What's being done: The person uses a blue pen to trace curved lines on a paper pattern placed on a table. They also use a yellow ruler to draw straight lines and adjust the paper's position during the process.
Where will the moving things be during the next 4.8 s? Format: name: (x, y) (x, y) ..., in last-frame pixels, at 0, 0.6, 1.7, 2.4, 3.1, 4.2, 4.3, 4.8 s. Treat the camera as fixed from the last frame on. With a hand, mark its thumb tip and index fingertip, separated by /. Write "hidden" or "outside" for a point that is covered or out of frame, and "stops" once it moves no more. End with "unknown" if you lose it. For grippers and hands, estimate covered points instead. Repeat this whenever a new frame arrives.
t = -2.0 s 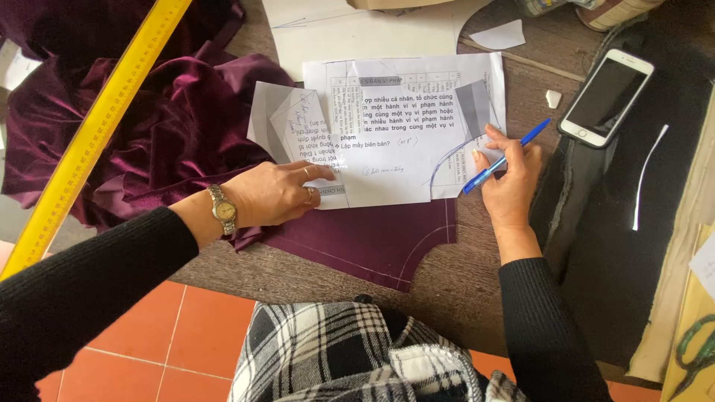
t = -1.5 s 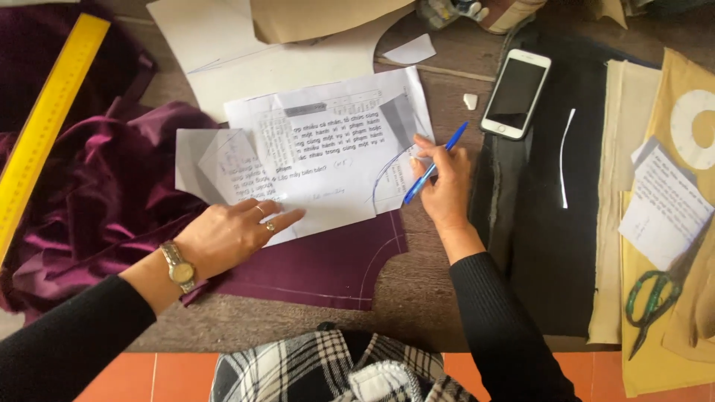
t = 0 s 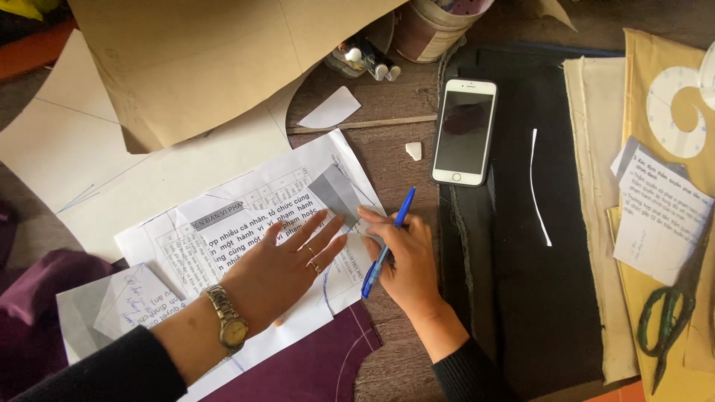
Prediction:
blue ballpoint pen: (388, 242) (385, 247) (393, 297) (372, 320) (366, 335) (368, 322) stops
cut paper pattern with gray borders and bold text: (218, 266) (208, 277) (213, 269) (215, 276) stops
left hand: (282, 295)/(337, 245) (276, 313)/(340, 240) (313, 306)/(338, 234) (322, 313)/(342, 230) (331, 313)/(344, 228) (332, 313)/(346, 237) stops
right hand: (362, 237)/(366, 236) (350, 250)/(361, 239) (369, 286)/(361, 259) (350, 313)/(342, 301) (343, 329)/(337, 317) (341, 320)/(343, 312) stops

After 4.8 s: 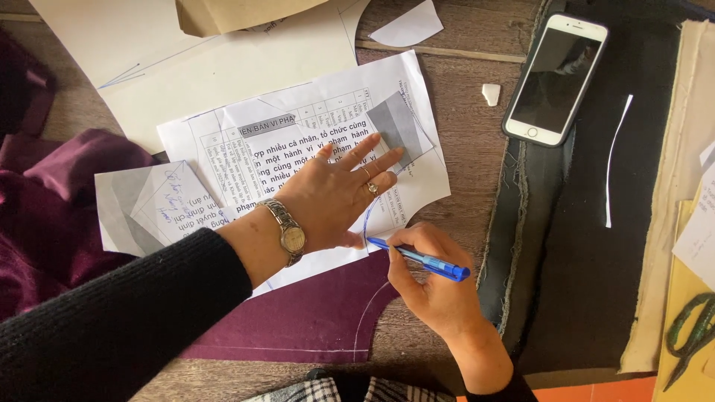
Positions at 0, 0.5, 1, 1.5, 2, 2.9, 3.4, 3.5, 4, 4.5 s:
blue ballpoint pen: (418, 257) (417, 255) (423, 233) (430, 215) (435, 203) (456, 185) (468, 174) (471, 171) (455, 190) (474, 172)
left hand: (366, 251)/(396, 174) (368, 251)/(396, 174) (365, 251)/(396, 173) (367, 250)/(397, 172) (367, 252)/(398, 169) (363, 252)/(404, 158) (361, 256)/(408, 153) stops
right hand: (391, 251)/(391, 245) (390, 249)/(389, 244) (396, 225)/(394, 220) (405, 210)/(401, 207) (411, 199)/(405, 197) (430, 178)/(424, 180) (441, 166)/(435, 170) (443, 163)/(438, 167) (426, 182)/(424, 183) (445, 163)/(441, 165)

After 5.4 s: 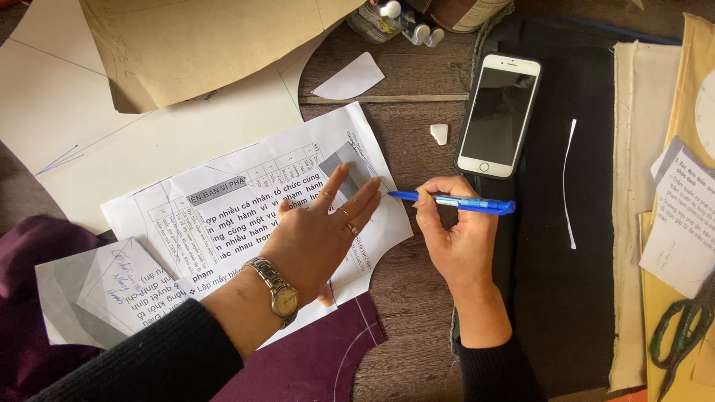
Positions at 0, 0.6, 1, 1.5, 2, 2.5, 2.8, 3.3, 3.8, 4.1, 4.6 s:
blue ballpoint pen: (451, 201) (475, 257) (365, 315) (350, 316) (475, 305) (449, 317) (453, 344) (471, 382) (482, 384) (491, 386) (493, 301)
cut paper pattern with gray borders and bold text: (208, 262) (206, 247) (223, 277) (249, 265) (44, 229) outside stops
white paper sheet with printed table: (279, 154) (279, 154) (279, 154) (279, 154) (279, 154) (279, 154) (279, 154) (293, 222) (215, 214) (339, 296) (341, 325)
left hand: (328, 312)/(378, 195) (319, 290)/(333, 188) (86, 331)/(25, 309) (105, 331)/(105, 303) outside unknown
right hand: (423, 194)/(420, 194) (453, 246)/(445, 225) (340, 322)/(330, 304) (331, 325)/(328, 311) (441, 303)/(434, 283) (424, 316)/(415, 299) (424, 346)/(414, 321) (451, 368)/(443, 345) unknown

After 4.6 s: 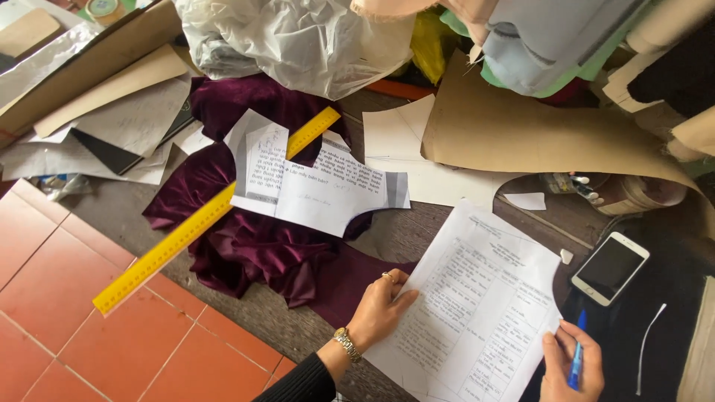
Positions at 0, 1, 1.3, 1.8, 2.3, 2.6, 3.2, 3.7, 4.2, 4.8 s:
blue ballpoint pen: (578, 349) (543, 329) (551, 327) (588, 326) (562, 287) (556, 275) (554, 274) (550, 271) (544, 263) (543, 259)
white paper sheet with printed table: (471, 310) (448, 300) (455, 290) (456, 293) (462, 293) (459, 294) (452, 296) stops
left hand: (417, 291)/(411, 292) (397, 278)/(399, 263) (405, 276)/(407, 262) (414, 275)/(411, 266) (442, 263)/(445, 246) (478, 270)/(486, 254) (445, 266)/(454, 245) (470, 286)/(484, 252) (472, 289)/(485, 248) (472, 289)/(485, 246)
right hand: (544, 334)/(561, 327) (517, 320)/(530, 310) (527, 317)/(537, 309) (602, 322)/(575, 300) (548, 283)/(547, 275) (542, 268)/(541, 263) (548, 267)/(538, 260) (540, 266)/(534, 258) (534, 257)/(528, 250) (536, 256)/(528, 248)

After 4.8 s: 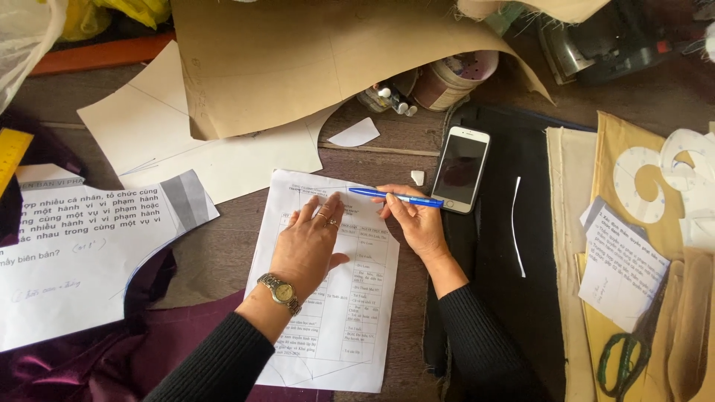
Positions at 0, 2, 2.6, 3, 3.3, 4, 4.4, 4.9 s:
blue ballpoint pen: (395, 197) (519, 385) (407, 214) (404, 209) (420, 222) (444, 305) (452, 239) (402, 208)
white paper sheet with printed table: (325, 284) (328, 298) (327, 288) stops
left hand: (344, 263)/(338, 207) (316, 386)/(300, 382) (341, 250)/(334, 211) (348, 256)/(337, 206) (349, 260)/(337, 205) (358, 267)/(338, 202) (360, 265)/(337, 202) (352, 256)/(340, 202)
right hand: (386, 198)/(378, 191) (515, 369)/(497, 357) (395, 212)/(387, 208) (391, 207)/(383, 199) (405, 222)/(397, 225) (441, 305)/(424, 299) (436, 237)/(424, 233) (391, 206)/(384, 199)

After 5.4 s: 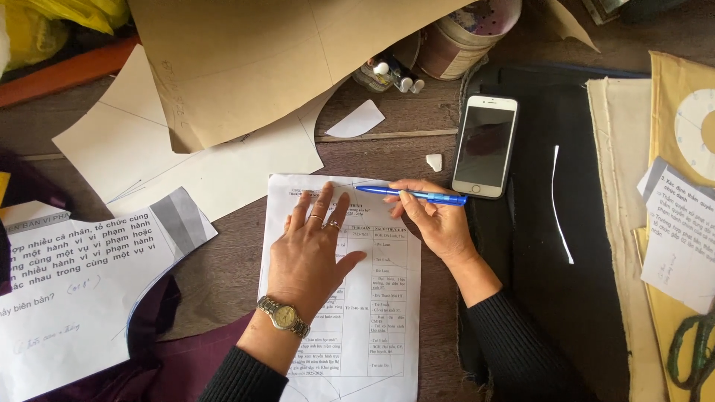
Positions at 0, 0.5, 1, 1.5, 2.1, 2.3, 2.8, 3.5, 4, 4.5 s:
blue ballpoint pen: (411, 194) (416, 200) (419, 201) (417, 201) (418, 203) (418, 202) (419, 205) (421, 209) stops
right hand: (400, 195)/(391, 186) (404, 200)/(394, 193) (405, 201)/(396, 198) (405, 202)/(395, 200) (406, 202)/(396, 199) (406, 202)/(395, 199) (406, 205)/(397, 204) (407, 208)/(399, 211) stops

